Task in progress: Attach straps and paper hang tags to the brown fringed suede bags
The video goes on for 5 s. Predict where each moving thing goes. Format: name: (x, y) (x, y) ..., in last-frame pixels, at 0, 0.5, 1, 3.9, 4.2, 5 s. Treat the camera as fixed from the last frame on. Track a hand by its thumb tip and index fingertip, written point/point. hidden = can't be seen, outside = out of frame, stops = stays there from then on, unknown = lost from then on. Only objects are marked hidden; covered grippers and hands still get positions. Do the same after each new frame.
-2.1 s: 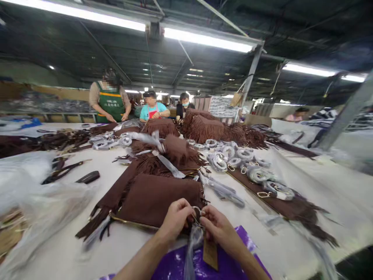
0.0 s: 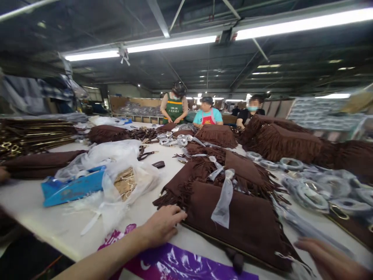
brown fringed suede bag: (233, 220) (224, 203) (223, 209) stops
left hand: (177, 231)/(189, 222) (175, 243)/(181, 239) (111, 216)/(122, 202) (244, 246)/(242, 241) (241, 246)/(243, 242) (241, 240)/(244, 240)

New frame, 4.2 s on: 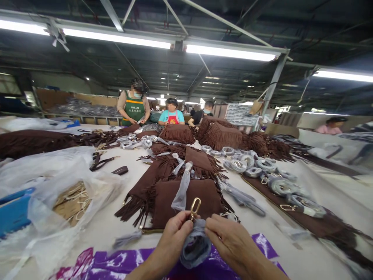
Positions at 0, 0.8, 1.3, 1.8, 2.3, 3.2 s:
brown fringed suede bag: (186, 201) (186, 201) (186, 201) (186, 201) (186, 201) (197, 198)
coiled plastic-wrapped strap: (195, 245) (195, 243) (197, 243) (199, 245) (201, 247) (238, 271)
left hand: (197, 222)/(199, 219) (196, 218)/(200, 217) (199, 219)/(202, 218) (202, 217)/(205, 220) (202, 205)/(207, 212) (176, 196)/(178, 202)
right hand: (205, 227)/(211, 241) (204, 226)/(208, 237) (203, 221)/(205, 231) (202, 220)/(202, 227) (207, 212)/(204, 211) (209, 236)/(216, 252)

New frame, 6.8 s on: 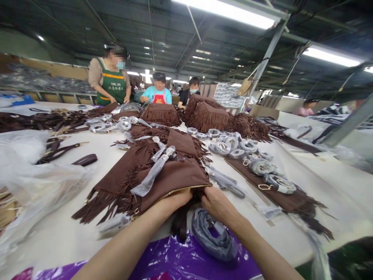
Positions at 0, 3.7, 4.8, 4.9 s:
coiled plastic-wrapped strap: (213, 236) hidden (206, 246) (206, 246)
left hand: (193, 184)/(201, 183) (187, 188)/(191, 191) (202, 212)/(203, 212) (206, 212)/(205, 215)
right hand: (205, 196)/(200, 197) (195, 206)/(202, 209) (210, 198)/(212, 205) (207, 197)/(210, 204)

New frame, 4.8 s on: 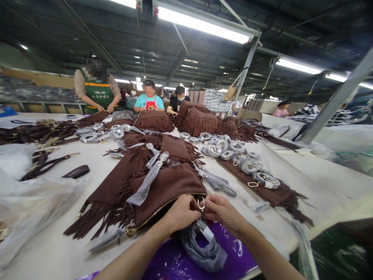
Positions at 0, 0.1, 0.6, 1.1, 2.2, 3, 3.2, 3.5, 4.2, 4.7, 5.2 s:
coiled plastic-wrapped strap: (203, 247) (203, 246) (199, 242) (199, 242) (200, 239) (210, 246) (212, 245) (211, 246) (206, 242) (202, 243) (200, 244)
left hand: (198, 214)/(199, 213) (201, 213)/(200, 217) (200, 212)/(199, 212) (204, 212)/(200, 210) (200, 203)/(198, 207) (196, 206)/(193, 209) (194, 208)/(191, 210) (195, 209)/(193, 210) (196, 208)/(191, 209) (198, 206)/(193, 207) (199, 207)/(195, 208)
right hand: (203, 199)/(206, 206) (201, 198)/(205, 205) (205, 198)/(204, 202) (202, 202)/(202, 208) (201, 207)/(199, 206) (206, 209)/(206, 211) (211, 206)/(210, 211) (213, 207)/(206, 205) (204, 207)/(200, 205) (201, 209)/(203, 212) (199, 210)/(197, 211)

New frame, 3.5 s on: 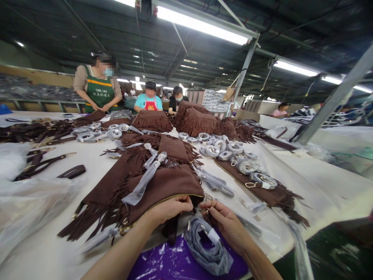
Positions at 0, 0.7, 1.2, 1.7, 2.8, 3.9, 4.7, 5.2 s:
coiled plastic-wrapped strap: (207, 247) (202, 243) (198, 244) (197, 245) (198, 237) (199, 232) stops
left hand: (192, 209)/(190, 211) (193, 209)/(188, 210) (195, 206)/(190, 208) (196, 208)/(192, 209) (196, 210)/(194, 214) (196, 193)/(197, 198) (196, 196)/(199, 204) (193, 205)/(193, 213)
right hand: (209, 208)/(203, 206) (201, 208)/(196, 206) (197, 210)/(200, 213) (196, 211)/(194, 212) (206, 199)/(203, 202) (204, 196)/(200, 198) (201, 196)/(197, 200) (205, 204)/(203, 209)

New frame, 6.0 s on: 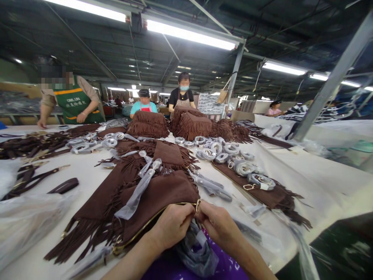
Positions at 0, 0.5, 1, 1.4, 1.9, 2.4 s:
brown fringed suede bag: (160, 197) (161, 198) (167, 196) (164, 199) (160, 200) (160, 207)
coiled plastic-wrapped strap: (197, 250) (196, 253) (191, 248) (187, 236) hidden hidden
left hand: (190, 216)/(195, 223) (187, 217)/(191, 225) (166, 227)/(174, 213) (148, 205)/(149, 210) (144, 220)/(150, 221) (110, 278)/(125, 272)
right hand: (205, 220)/(204, 224) (204, 224)/(203, 227) (203, 264)/(194, 239) (200, 258)/(192, 249) (160, 218)/(153, 217) outside

